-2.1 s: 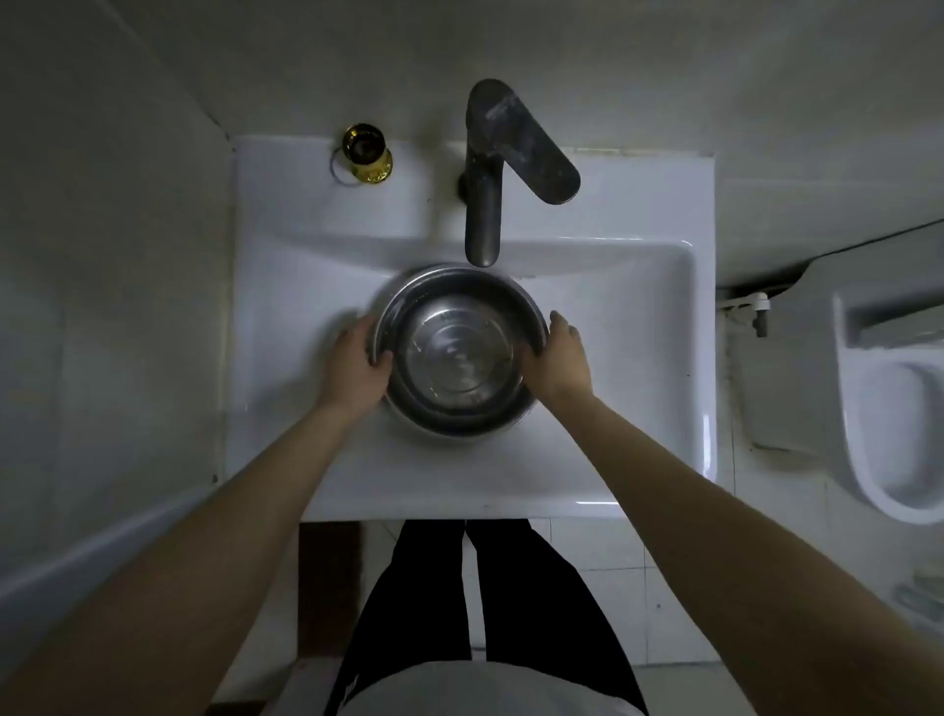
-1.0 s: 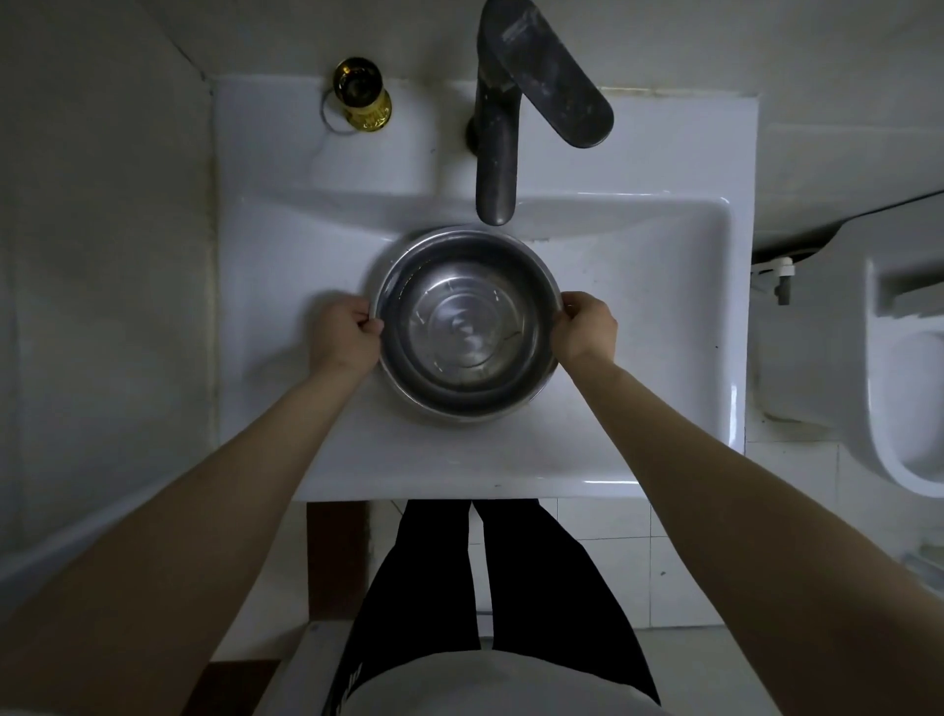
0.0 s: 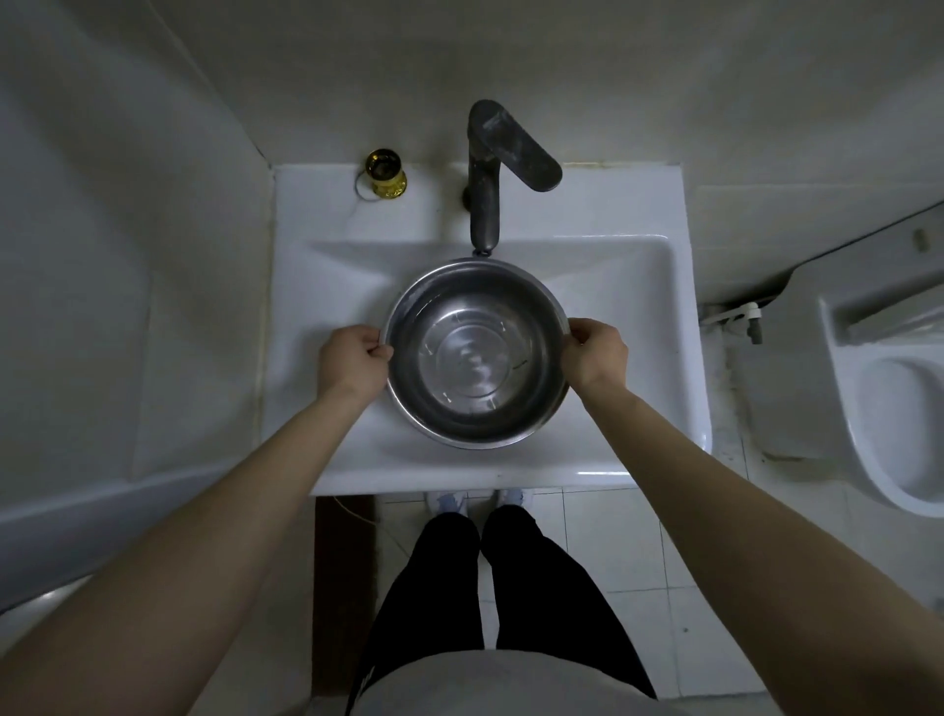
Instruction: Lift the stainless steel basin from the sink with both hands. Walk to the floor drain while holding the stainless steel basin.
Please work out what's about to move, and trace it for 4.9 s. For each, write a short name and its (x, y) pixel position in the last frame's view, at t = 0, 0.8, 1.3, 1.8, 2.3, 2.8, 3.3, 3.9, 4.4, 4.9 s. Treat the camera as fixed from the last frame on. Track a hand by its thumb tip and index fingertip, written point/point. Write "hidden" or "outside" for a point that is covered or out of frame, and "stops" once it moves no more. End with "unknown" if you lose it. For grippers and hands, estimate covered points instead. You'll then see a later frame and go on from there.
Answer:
stainless steel basin: (475, 353) (523, 377) (592, 383) (681, 362) (806, 397) outside outside outside outside outside
left hand: (381, 346)/(379, 338) (424, 365)/(427, 357) (484, 345)/(488, 338) (561, 288)/(558, 267) (684, 309)/(686, 294) (865, 393)/(919, 416) (941, 359)/outside (942, 299)/outside outside outside
right hand: (571, 331)/(557, 326) (635, 367)/(616, 359) (724, 401)/(702, 372) (849, 394)/(824, 362) outside outside outside outside outside outside

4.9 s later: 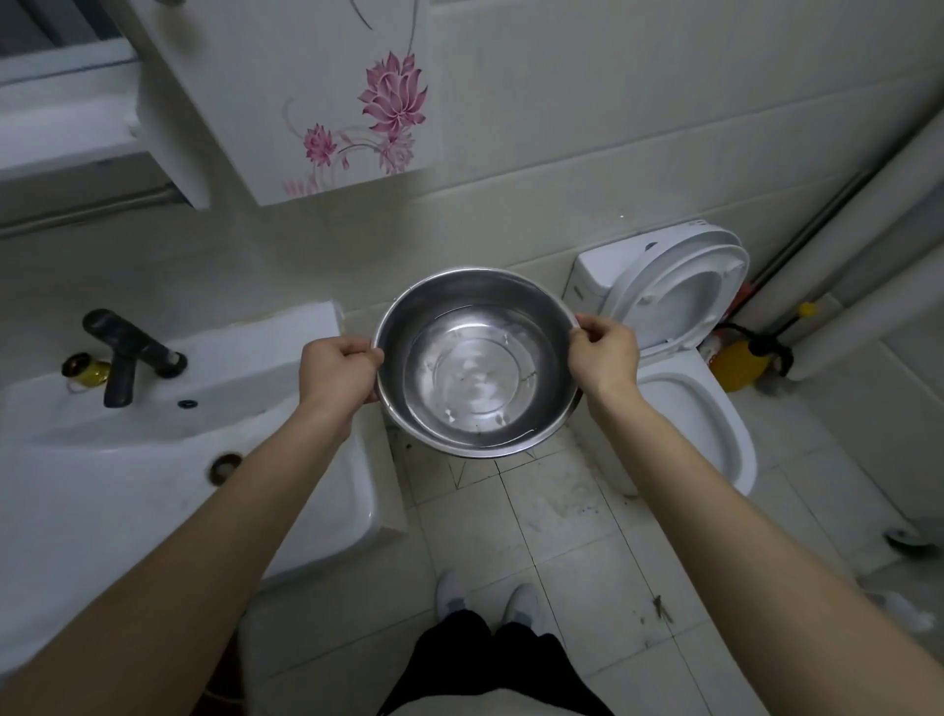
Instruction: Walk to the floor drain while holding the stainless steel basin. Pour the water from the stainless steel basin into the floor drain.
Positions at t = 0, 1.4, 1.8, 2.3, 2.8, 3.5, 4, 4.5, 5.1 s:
stainless steel basin: (478, 362) (519, 375) (503, 378) (499, 393) (499, 418) (503, 433) (505, 440) (508, 443) (517, 443)
left hand: (374, 357)/(387, 357) (450, 381)/(452, 371) (442, 380)/(446, 371) (446, 395)/(443, 389) (454, 421)/(451, 417) (463, 436)/(463, 435) (468, 444)/(467, 442) (472, 449)/(470, 447) (482, 449)/(480, 447)
right hand: (581, 334)/(562, 324) (591, 340)/(579, 337) (566, 348)/(559, 345) (549, 364)/(544, 362) (543, 394)/(538, 392) (541, 413)/(535, 417) (540, 417)/(533, 422) (539, 420)/(534, 425) (546, 420)/(542, 426)

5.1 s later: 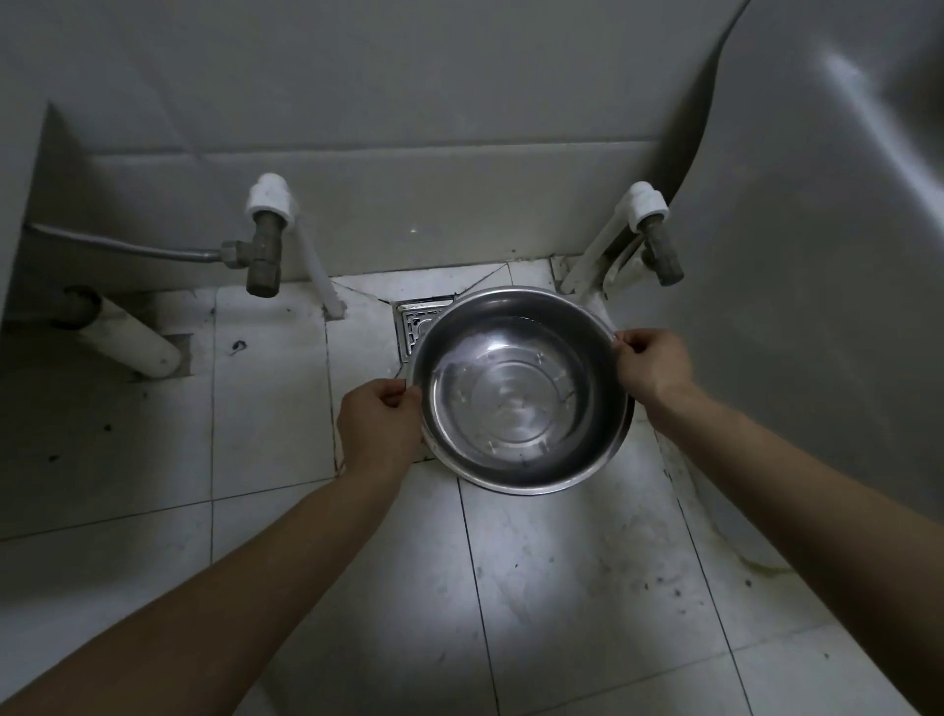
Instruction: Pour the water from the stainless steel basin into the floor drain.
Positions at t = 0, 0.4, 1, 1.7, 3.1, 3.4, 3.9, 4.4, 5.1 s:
stainless steel basin: (521, 390) (509, 382) (498, 369) (498, 362) (505, 362) stops
left hand: (416, 386)/(412, 381) (404, 381)/(401, 376) (394, 374)/(393, 370) (394, 372)/(392, 369) (411, 383)/(397, 376) (412, 389)/(398, 381) (418, 394)/(405, 388) stops
right hand: (615, 342)/(598, 356) (604, 335)/(588, 349) (595, 312)/(579, 326) (591, 301)/(577, 308) (591, 287)/(577, 294) (592, 284)/(578, 292) (586, 277)/(572, 286) stops

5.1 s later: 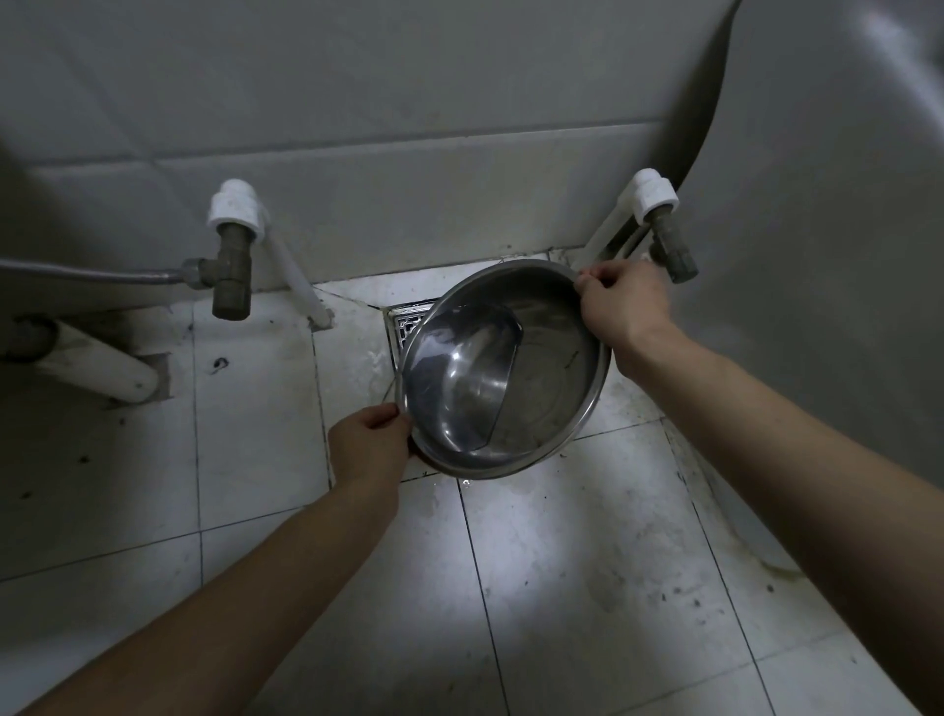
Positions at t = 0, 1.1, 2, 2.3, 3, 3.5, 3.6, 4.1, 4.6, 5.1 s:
right hand: (584, 272)/(570, 282) (583, 263)/(568, 276) (582, 251)/(567, 266) (582, 247)/(567, 263) (583, 243)/(574, 261) (579, 242)/(562, 258) (576, 242)/(560, 259) (577, 242)/(556, 260) (578, 240)/(565, 262) (569, 238)/(548, 255)

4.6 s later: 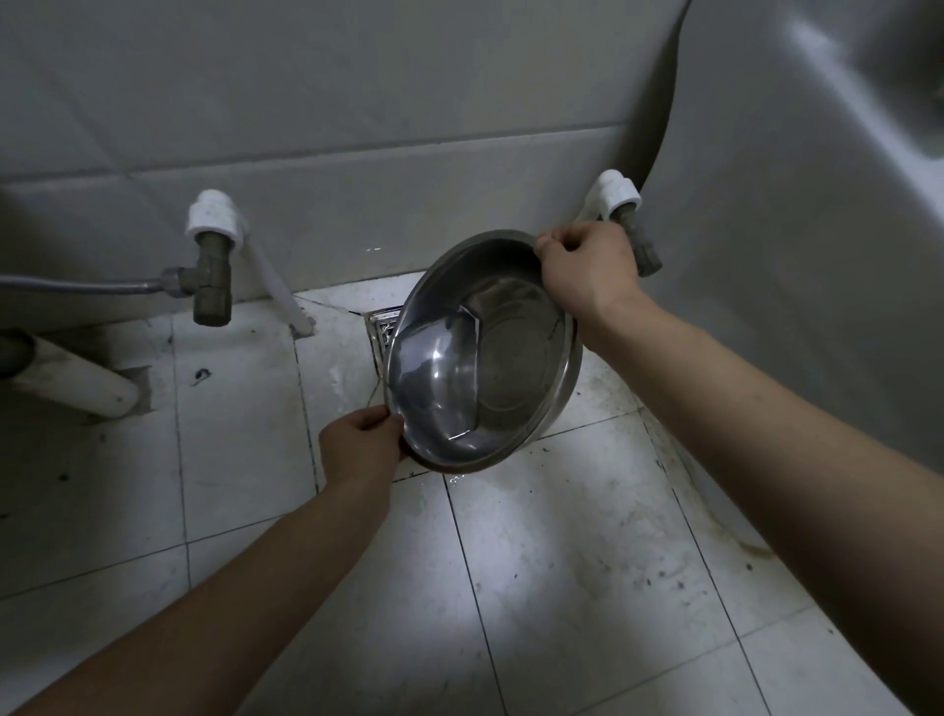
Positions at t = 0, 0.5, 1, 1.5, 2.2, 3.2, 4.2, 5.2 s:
stainless steel basin: (482, 351) (477, 354) (479, 354) (480, 354) (482, 353) (490, 351) (502, 349) (498, 346)
left hand: (402, 418)/(395, 407) (399, 419)/(394, 410) (401, 420)/(394, 411) (405, 422)/(392, 413) (406, 424)/(398, 415) (416, 423)/(407, 414) (429, 423)/(419, 413) (427, 424)/(417, 415)
right hand: (548, 238)/(537, 260) (539, 236)/(521, 254) (538, 235)/(519, 250) (540, 235)/(523, 255) (532, 234)/(514, 248) (545, 231)/(526, 245) (554, 232)/(547, 247) (530, 222)/(522, 245)

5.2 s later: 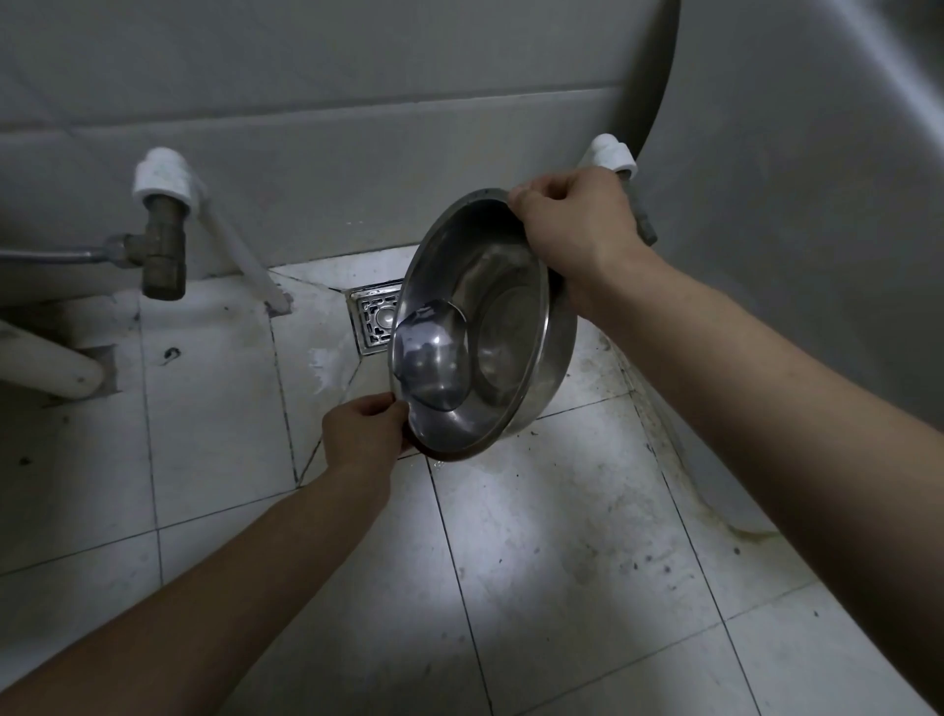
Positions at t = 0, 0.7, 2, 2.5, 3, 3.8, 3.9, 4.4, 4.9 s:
left hand: (409, 407)/(399, 397) (409, 407)/(400, 396) (394, 419)/(408, 413) (395, 414)/(405, 410) (397, 413)/(406, 409) (401, 416)/(408, 408) (399, 414)/(409, 407) (348, 381)/(408, 402) (350, 382)/(410, 403)
right hand: (515, 188)/(507, 214) (509, 187)/(503, 210) (474, 181)/(484, 213) (469, 172)/(479, 203) (466, 166)/(478, 202) (461, 164)/(462, 189) (461, 159)/(460, 187) (459, 149)/(460, 177) (457, 163)/(454, 175)

